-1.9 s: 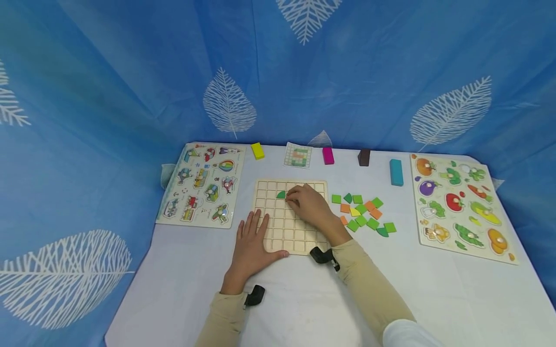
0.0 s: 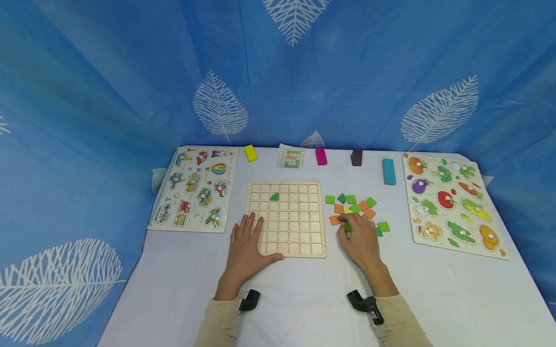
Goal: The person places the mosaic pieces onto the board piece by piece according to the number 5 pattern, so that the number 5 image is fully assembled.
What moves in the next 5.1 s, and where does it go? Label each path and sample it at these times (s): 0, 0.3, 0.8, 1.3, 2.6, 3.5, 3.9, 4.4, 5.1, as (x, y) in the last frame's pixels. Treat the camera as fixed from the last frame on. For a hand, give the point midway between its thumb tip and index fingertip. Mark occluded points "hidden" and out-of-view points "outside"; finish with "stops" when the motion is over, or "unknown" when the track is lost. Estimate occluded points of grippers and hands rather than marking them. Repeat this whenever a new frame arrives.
orange square tile: (334, 220) (334, 219) (336, 220) (336, 220) (273, 206) stops
right hand: (342, 222) (341, 221) (342, 220) (337, 219) (275, 210) (341, 211) stops

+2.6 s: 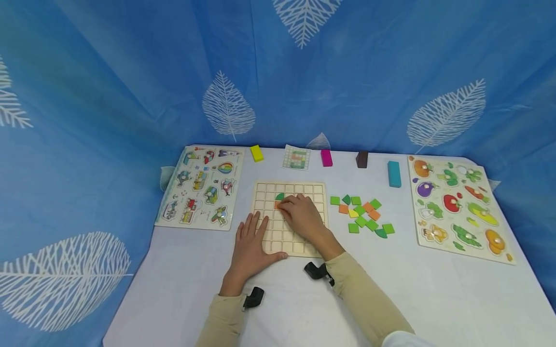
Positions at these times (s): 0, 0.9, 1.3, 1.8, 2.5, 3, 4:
orange square tile: (343, 209) (343, 210) (342, 212) (340, 215) (340, 213) (329, 214) (278, 215)
right hand: (280, 209) (346, 212) (344, 215) (343, 215) (343, 214) (331, 215) (278, 218)

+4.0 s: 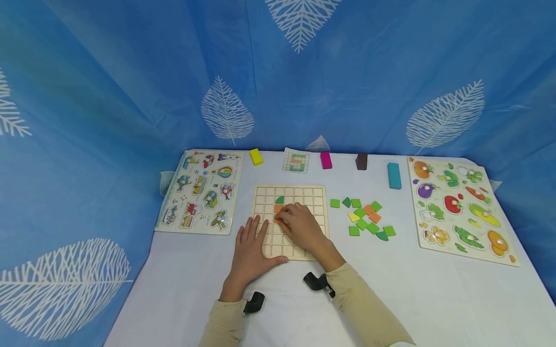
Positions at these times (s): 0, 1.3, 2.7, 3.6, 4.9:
orange square tile: (375, 217) (375, 217) (387, 215) (340, 214) (288, 218)
right hand: (278, 222) (332, 217) (390, 215) (341, 214) (287, 221)

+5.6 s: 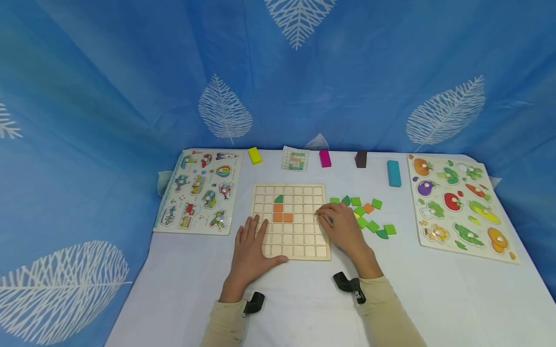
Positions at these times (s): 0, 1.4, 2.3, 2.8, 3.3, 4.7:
orange square tile: (368, 208) (371, 211) (347, 211) (307, 216) (298, 218) (298, 219)
right hand: (320, 216) (377, 216) (351, 212) (308, 218) (300, 220) (330, 225)

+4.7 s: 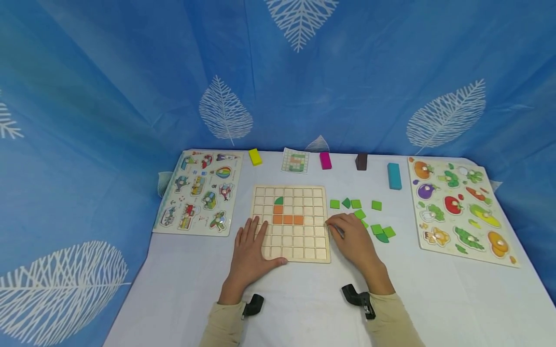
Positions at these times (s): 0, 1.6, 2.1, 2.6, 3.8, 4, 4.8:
light green square tile: hidden (345, 230) (312, 212) (290, 201) stops
right hand: (330, 227) (347, 232) (313, 214) (290, 203) (305, 203) (326, 201) (337, 208)

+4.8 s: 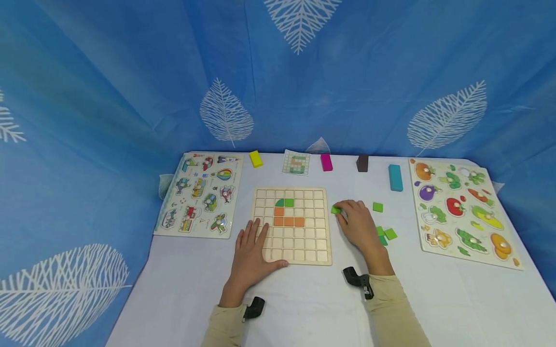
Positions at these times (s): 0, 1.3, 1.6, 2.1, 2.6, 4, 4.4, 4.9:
light green square tile: (335, 210) (325, 206) (309, 205) (299, 202) stops
right hand: (338, 210) (327, 207) (310, 206) (299, 204) (301, 205) (380, 207) (380, 210) (371, 207)

